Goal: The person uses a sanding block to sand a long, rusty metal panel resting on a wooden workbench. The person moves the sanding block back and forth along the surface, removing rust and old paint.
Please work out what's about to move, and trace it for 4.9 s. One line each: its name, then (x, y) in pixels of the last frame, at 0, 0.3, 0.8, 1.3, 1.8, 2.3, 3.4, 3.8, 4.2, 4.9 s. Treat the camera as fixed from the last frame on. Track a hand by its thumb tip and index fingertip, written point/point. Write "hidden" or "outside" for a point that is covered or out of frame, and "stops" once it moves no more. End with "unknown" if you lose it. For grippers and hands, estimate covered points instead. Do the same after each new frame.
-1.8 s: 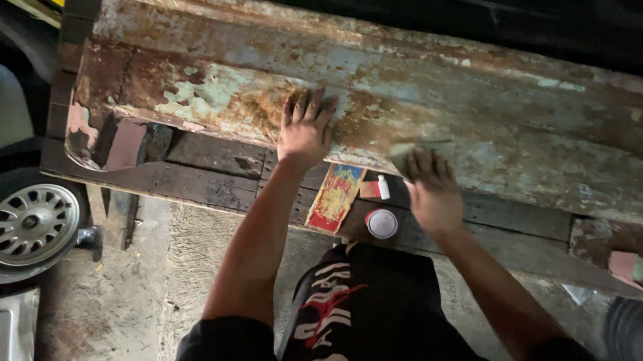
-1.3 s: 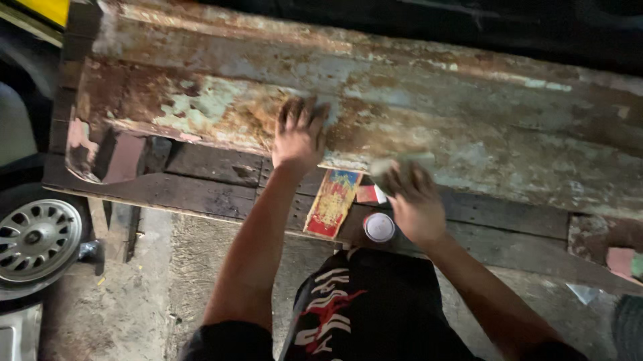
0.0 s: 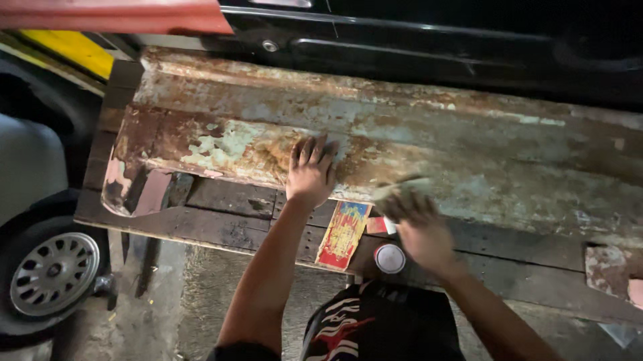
grey-green sanding pad: (402, 196) (413, 172) (410, 176) (418, 200) (422, 194) (394, 194) (407, 171) (418, 159) (508, 158) (534, 177)
right hand: (398, 226)/(385, 200) (399, 194)/(400, 181) (404, 199)/(403, 181) (411, 226)/(400, 201) (418, 223)/(412, 199) (386, 214)/(385, 190) (404, 190)/(408, 187) (409, 170)/(410, 159) (497, 164)/(501, 166) (539, 194)/(540, 183)

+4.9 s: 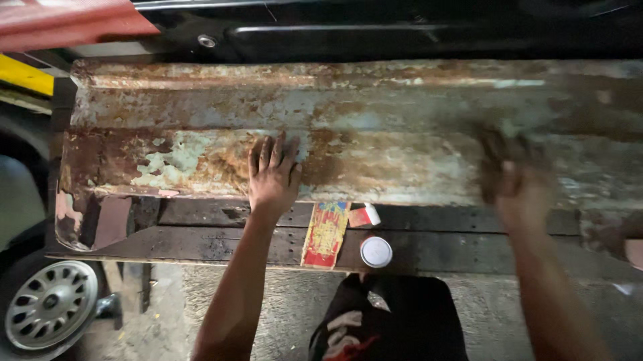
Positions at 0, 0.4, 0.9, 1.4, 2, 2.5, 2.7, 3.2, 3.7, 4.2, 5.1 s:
grey-green sanding pad: (502, 148) (531, 138) (530, 158) (523, 154) (493, 150) (382, 139) (427, 108) (429, 106) (363, 122) (470, 117) (351, 121)
left hand: (298, 169)/(294, 139) (397, 181)/(394, 156) (359, 174)/(367, 160) (385, 173)/(380, 152) (282, 132)/(271, 116) (289, 142)/(281, 120) (288, 143)/(280, 124) (289, 141)/(281, 120) (289, 144)/(280, 125) (292, 141)/(282, 118) (291, 140)/(284, 120)
right hand: (508, 166)/(509, 153) (527, 151)/(529, 137) (531, 167)/(527, 161) (520, 172)/(522, 153) (479, 170)/(486, 178) (375, 158)/(367, 155) (411, 121)/(410, 130) (424, 124)/(414, 114) (360, 137)/(356, 130) (460, 117)/(469, 122) (344, 134)/(341, 133)

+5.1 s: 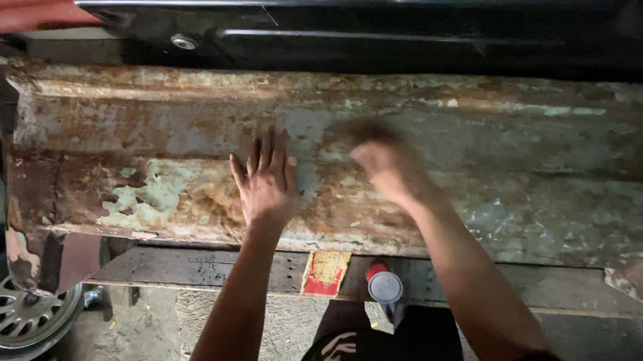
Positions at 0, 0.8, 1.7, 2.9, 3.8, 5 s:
grey-green sanding pad: (368, 134) (567, 179) (613, 209) (608, 195) (594, 205) (587, 230)
left hand: (290, 158)/(280, 130) (286, 152)/(277, 124) (354, 179)/(369, 151) (465, 164)/(458, 133) (457, 166)/(449, 135) (458, 165)/(449, 136)
right hand: (358, 153)/(353, 149) (535, 193)/(538, 184) (570, 223)/(561, 230) (587, 223)/(592, 203) (580, 236)/(581, 219) (558, 255)/(565, 232)

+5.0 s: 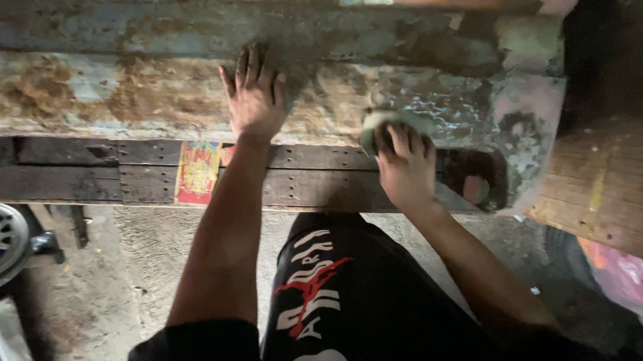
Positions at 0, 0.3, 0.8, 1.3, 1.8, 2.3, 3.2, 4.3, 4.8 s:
grey-green sanding pad: (395, 130) (393, 136) (388, 126) (398, 101) (392, 120) (390, 127) (392, 122) stops
left hand: (280, 76)/(270, 48) (278, 73)/(269, 54) (272, 70)/(262, 40) (273, 72)/(263, 44) (272, 68)/(262, 44) (272, 70)/(264, 41) stops
right hand: (376, 157)/(377, 134) (373, 157)/(374, 132) (371, 154)/(374, 129) (375, 130)/(382, 105) (371, 146)/(376, 119) (373, 152)/(375, 124) (372, 154)/(375, 130) (369, 150)/(374, 127) (367, 146)/(373, 122)

